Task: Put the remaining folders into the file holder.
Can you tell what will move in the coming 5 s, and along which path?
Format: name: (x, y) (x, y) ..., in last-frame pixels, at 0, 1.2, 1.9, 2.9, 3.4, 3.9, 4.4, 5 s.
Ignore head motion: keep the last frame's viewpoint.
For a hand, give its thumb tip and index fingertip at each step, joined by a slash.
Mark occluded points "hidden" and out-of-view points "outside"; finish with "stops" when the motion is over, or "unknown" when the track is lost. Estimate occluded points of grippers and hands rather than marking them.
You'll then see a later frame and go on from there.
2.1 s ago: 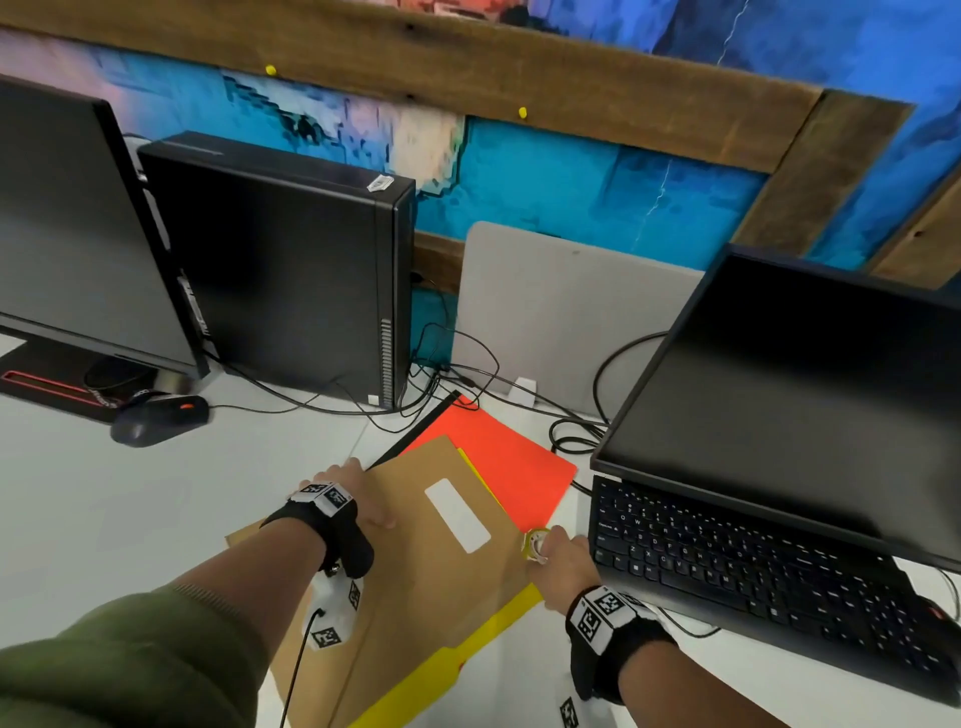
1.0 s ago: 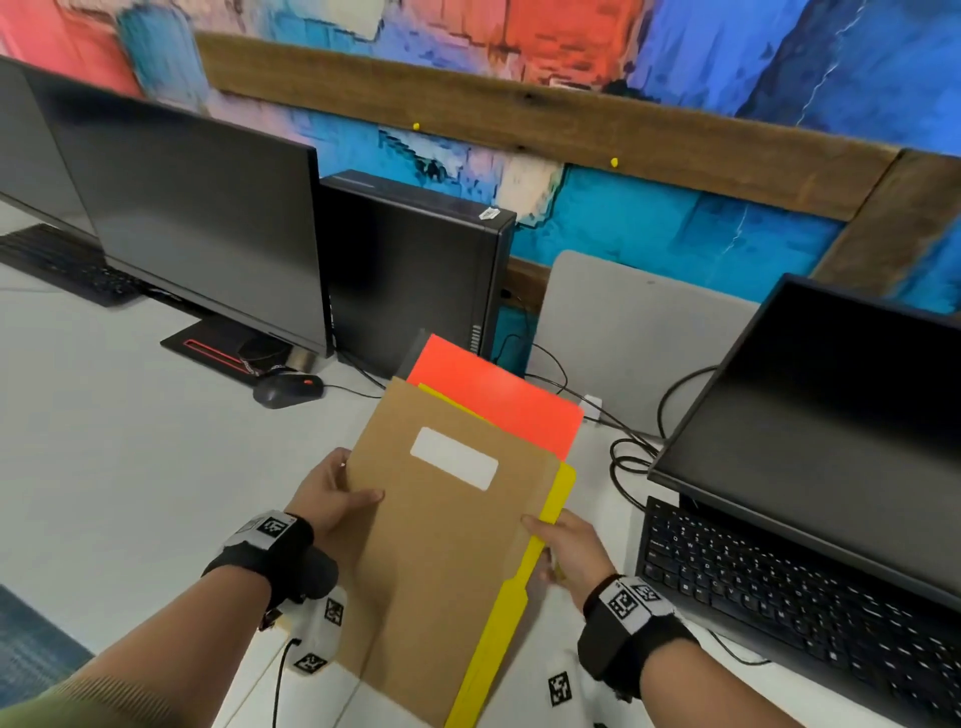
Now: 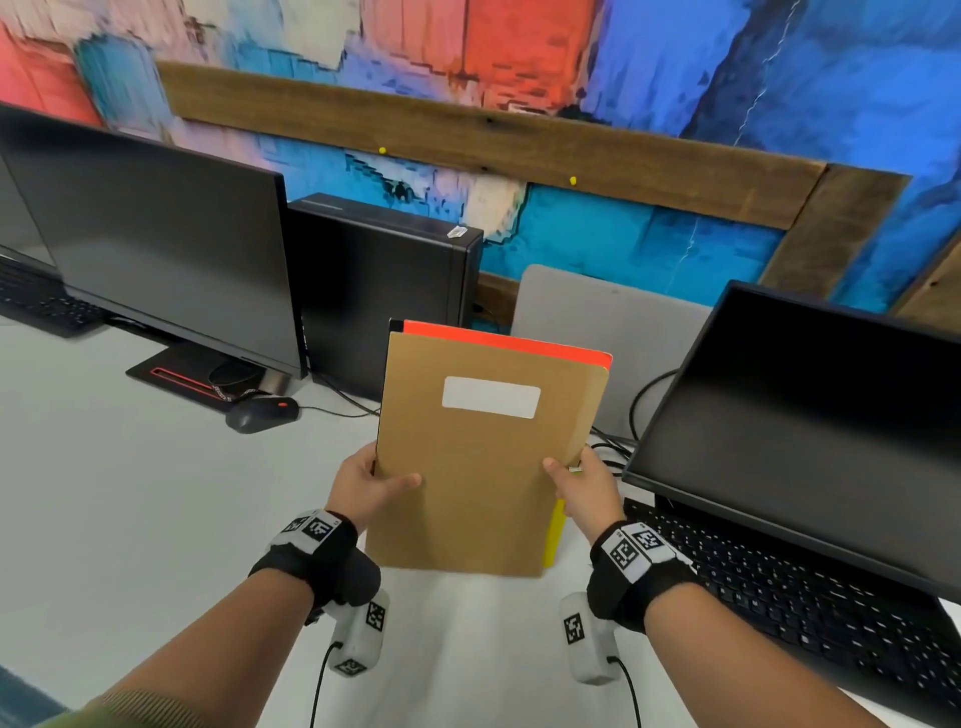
stack of brown, yellow and red folders: (480, 450) (564, 530) outside outside outside outside outside outside
small yellow tape roll: hidden (760, 669) outside outside outside outside hidden hidden
left hand: (421, 479)/(411, 451) (516, 545)/(512, 530) outside outside outside outside outside outside
right hand: (546, 456)/(550, 458) (725, 638)/(741, 644) outside outside outside outside outside outside

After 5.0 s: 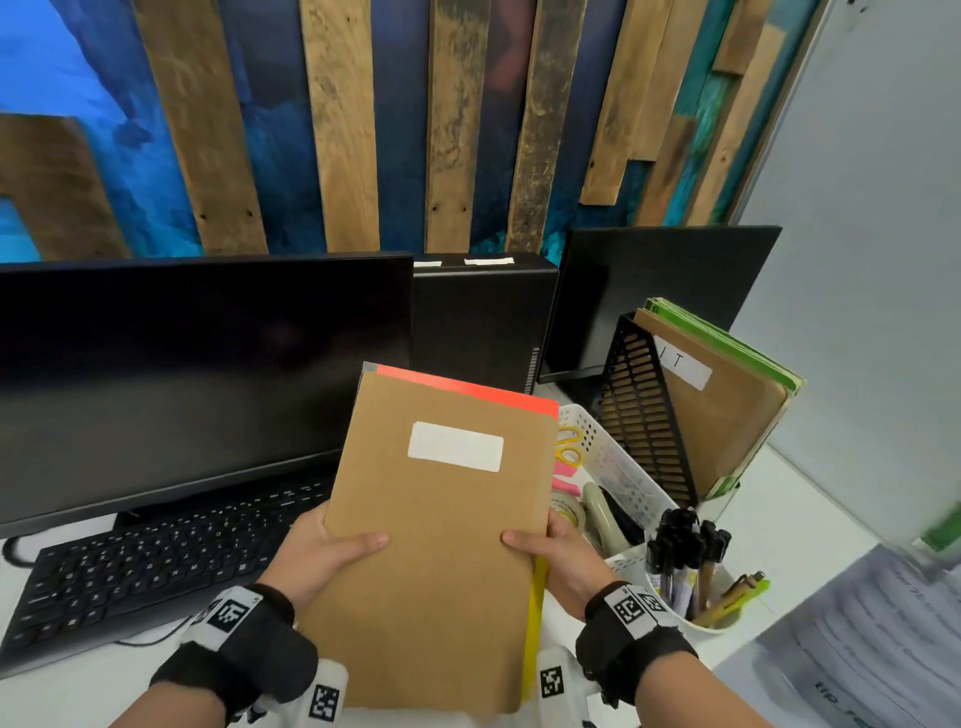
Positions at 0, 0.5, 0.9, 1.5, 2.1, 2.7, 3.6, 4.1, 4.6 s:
stack of brown, yellow and red folders: (440, 537) (495, 504) (593, 460) (837, 315) outside (940, 225) (752, 333) (717, 348) (753, 352)
brown folders labelled IT: (721, 405) (721, 405) (721, 405) (721, 405) (723, 413) (691, 422) (702, 429) (704, 422) (701, 411)
left hand: (390, 547)/(381, 507) (438, 498)/(431, 460) (533, 429)/(510, 402) (668, 402)/(661, 376) (718, 404)/(742, 355) (672, 415)/(709, 354) (677, 428)/(703, 366) (686, 420)/(711, 358) (687, 414)/(713, 352)
right hand: (498, 540)/(499, 509) (550, 516)/(542, 484) (647, 469)/(640, 446) (851, 341)/(848, 328) outside/(959, 273) (915, 286)/(906, 291) (764, 366)/(755, 356) (760, 401)/(755, 394) (777, 388)/(779, 377)

